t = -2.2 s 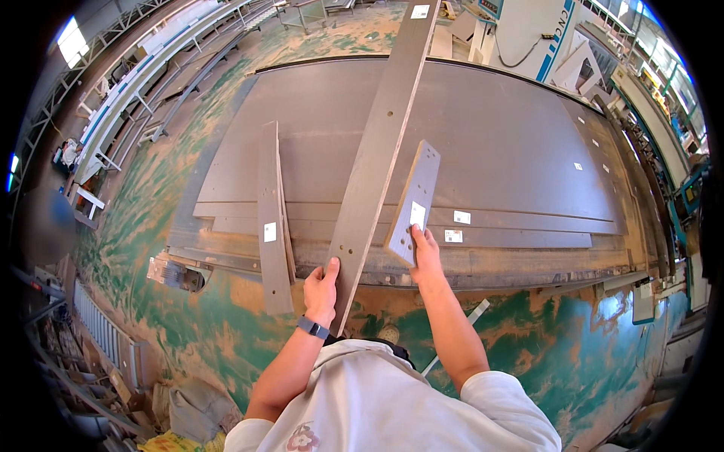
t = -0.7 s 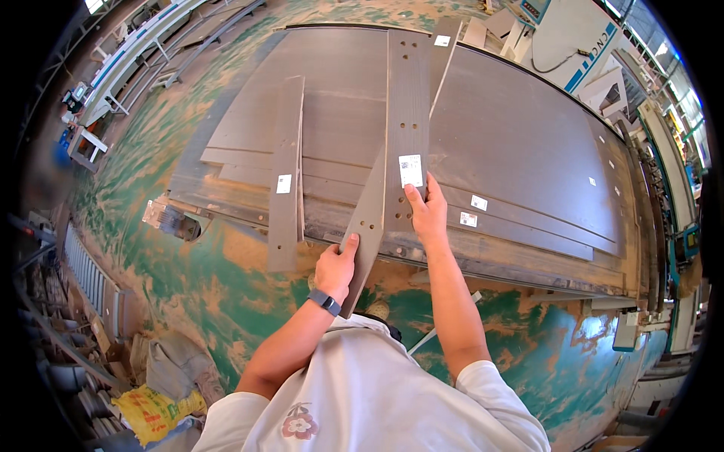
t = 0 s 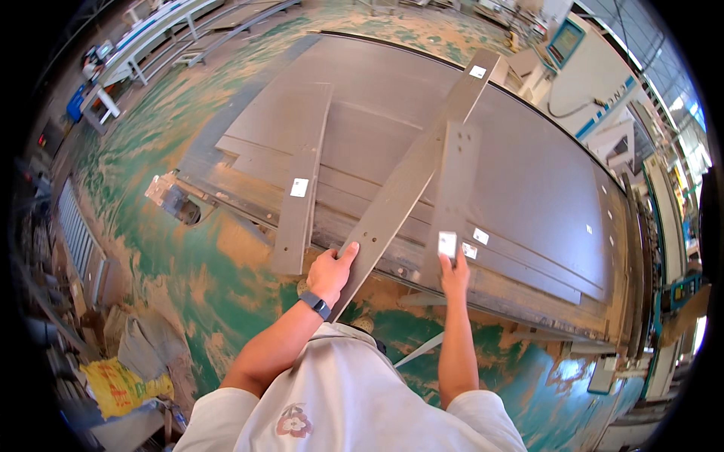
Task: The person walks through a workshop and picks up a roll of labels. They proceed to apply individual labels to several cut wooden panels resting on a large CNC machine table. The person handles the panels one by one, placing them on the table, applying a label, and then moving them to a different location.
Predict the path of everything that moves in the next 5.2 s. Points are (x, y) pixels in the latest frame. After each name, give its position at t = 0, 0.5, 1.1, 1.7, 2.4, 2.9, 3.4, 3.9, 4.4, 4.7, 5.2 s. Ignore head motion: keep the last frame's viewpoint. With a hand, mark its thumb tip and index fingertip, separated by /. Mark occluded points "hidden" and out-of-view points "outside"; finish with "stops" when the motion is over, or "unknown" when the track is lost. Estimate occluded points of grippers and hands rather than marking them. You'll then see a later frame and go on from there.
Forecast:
long grey drilled panel: (409, 181) (312, 164) (340, 168) (340, 168) (328, 150) (252, 105) (126, 181) (90, 199) (64, 210) (66, 180) (58, 177)
short grey drilled panel: (452, 203) (402, 218) (274, 158) (265, 132) (307, 140) (200, 111) (92, 186) (74, 190) (57, 196) (59, 175) (56, 166)
stack of narrow grey panels: (303, 173) (303, 173) (303, 173) (303, 173) (306, 140) (227, 108) (121, 175) (89, 191) (75, 181) (69, 177) (62, 172)
left hand: (353, 246)/(343, 262) (287, 233)/(283, 248) (258, 232)/(252, 236) (288, 157)/(290, 161) (304, 146)/(305, 162) (232, 127)/(251, 127) (129, 187)/(138, 181) (98, 196)/(103, 193) (74, 205)/(77, 202) (73, 180)/(76, 180) (68, 175)/(70, 173)
right hand: (441, 255)/(456, 246) (405, 263)/(411, 253) (320, 208)/(341, 195) (321, 208)/(338, 206) (314, 198)/(326, 198) (255, 179)/(274, 147) (146, 191)/(157, 178) (103, 187)/(113, 181) (75, 185)/(83, 183) (79, 173)/(86, 169) (71, 159)/(77, 156)

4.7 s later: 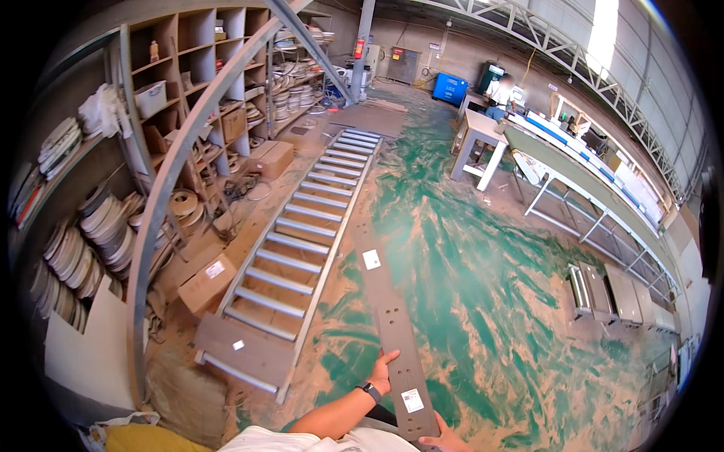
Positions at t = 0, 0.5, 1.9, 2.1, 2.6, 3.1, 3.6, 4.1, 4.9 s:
long grey drilled panel: (390, 313) (386, 209) (375, 119) (372, 108) (359, 121) (354, 132) (353, 133) (356, 132) hidden
short grey drilled panel: (402, 364) (412, 218) (387, 113) (384, 103) (364, 116) (357, 128) (357, 132) (360, 131) hidden
stack of narrow grey panels: (400, 331) (398, 217) hidden hidden hidden hidden hidden hidden hidden
left hand: (398, 354)/(398, 345) (398, 243)/(404, 243) (384, 135)/(384, 139) (379, 123)/(376, 129) (363, 132)/(360, 137) (359, 140)/(354, 145) (368, 144)/(363, 149) (391, 154)/(388, 159) (428, 197)/(430, 206)
right hand: (422, 440)/(434, 409) (443, 282)/(447, 275) (411, 130)/(410, 137) (406, 120)/(405, 129) (383, 130)/(381, 134) (376, 145)/(377, 146) (381, 149)/(381, 150) (389, 147)/(385, 146) (367, 165)/(363, 169)

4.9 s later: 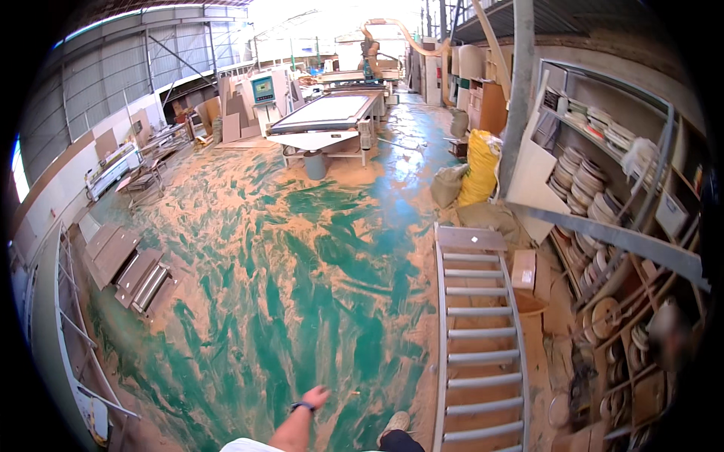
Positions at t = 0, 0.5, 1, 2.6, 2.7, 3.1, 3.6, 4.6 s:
left hand: (331, 391)/(325, 388) (305, 385)/(299, 392) (343, 227)/(339, 229) (341, 180)/(340, 184) (340, 191)/(338, 193) (295, 174)/(292, 177) (284, 159)/(282, 162) (325, 143)/(326, 146)
right hand: outside (450, 279)/(451, 276) (435, 292)/(438, 295) (366, 142)/(368, 142) (359, 140)/(362, 138) (358, 142)/(365, 144) (329, 143)/(335, 143) (356, 180)/(358, 183)

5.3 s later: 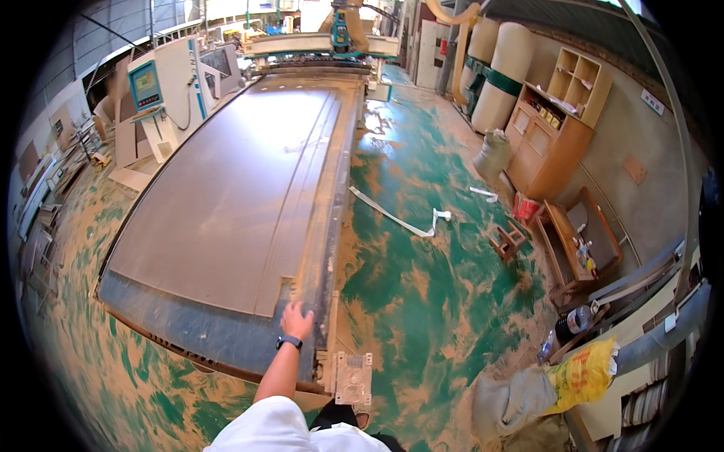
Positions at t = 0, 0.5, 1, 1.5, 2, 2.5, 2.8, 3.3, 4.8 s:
very long grey strip: (303, 192) (318, 177) (318, 174) (321, 164) (315, 154) (311, 145) (310, 160) (306, 257) hidden
very long grey strip: (290, 190) (290, 190) (290, 190) (290, 190) (290, 190) (302, 175) (303, 177) (288, 252) outside
left hand: (310, 313)/(301, 304) (306, 259)/(286, 265) (313, 259)/(291, 255) (319, 253)/(301, 243) (304, 249)/(284, 246) (292, 259)/(269, 254) (304, 260)/(285, 260) (299, 271)/(275, 260) outside
right hand: (453, 403)/(455, 399) (484, 379)/(483, 377) (487, 228)/(487, 225) (328, 206)/(320, 204) (323, 164)/(312, 160) (310, 165)/(295, 164) (308, 166)/(294, 164) (301, 170)/(284, 173) outside

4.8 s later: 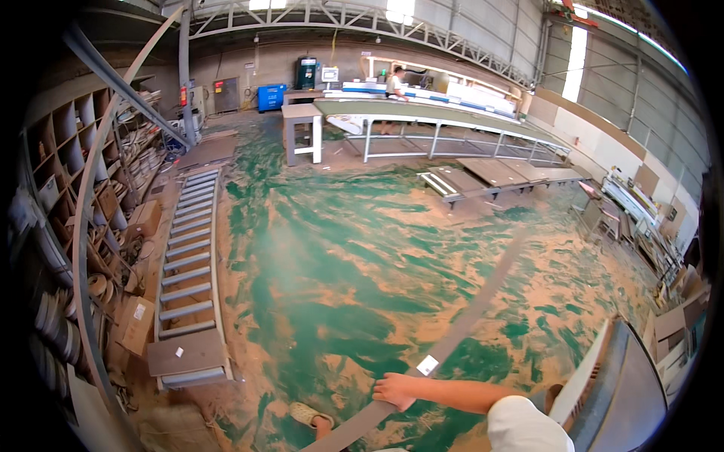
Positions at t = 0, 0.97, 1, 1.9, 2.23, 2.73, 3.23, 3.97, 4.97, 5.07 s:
very long grey strip: (407, 386) (255, 251) (253, 251) (243, 295) (240, 297) (240, 297) hidden hidden hidden hidden
left hand: outside (281, 344)/(270, 350) (284, 339)/(274, 346) (262, 346)/(252, 347) (292, 340)/(283, 351) (329, 352)/(335, 363) (355, 392)/(362, 393) (406, 436)/(408, 433) unknown
right hand: (397, 405)/(382, 397) (264, 264)/(257, 267) (262, 263)/(256, 266) (314, 245)/(307, 251) (314, 245)/(309, 247) (259, 326)/(253, 332) (250, 414)/(247, 419) unknown

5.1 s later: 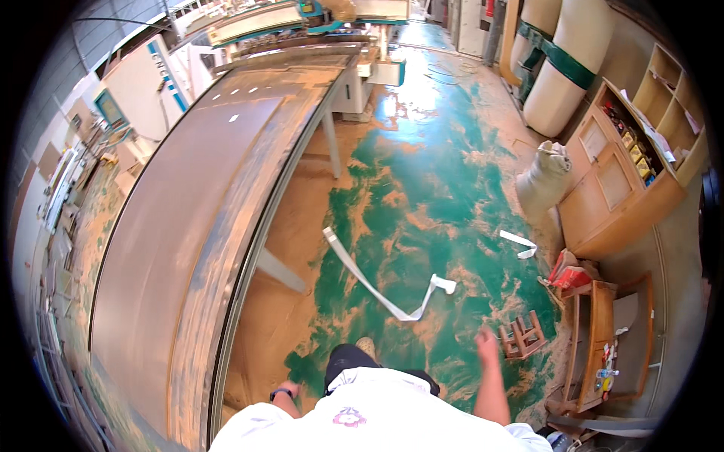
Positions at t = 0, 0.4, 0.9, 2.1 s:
left hand: (296, 388)/(293, 389) (373, 203)/(368, 200) (363, 193)/(356, 198) (404, 92)/(399, 96)
right hand: (472, 340)/(476, 329) (469, 354)/(470, 355) (483, 132)/(484, 129) (481, 77)/(482, 78)

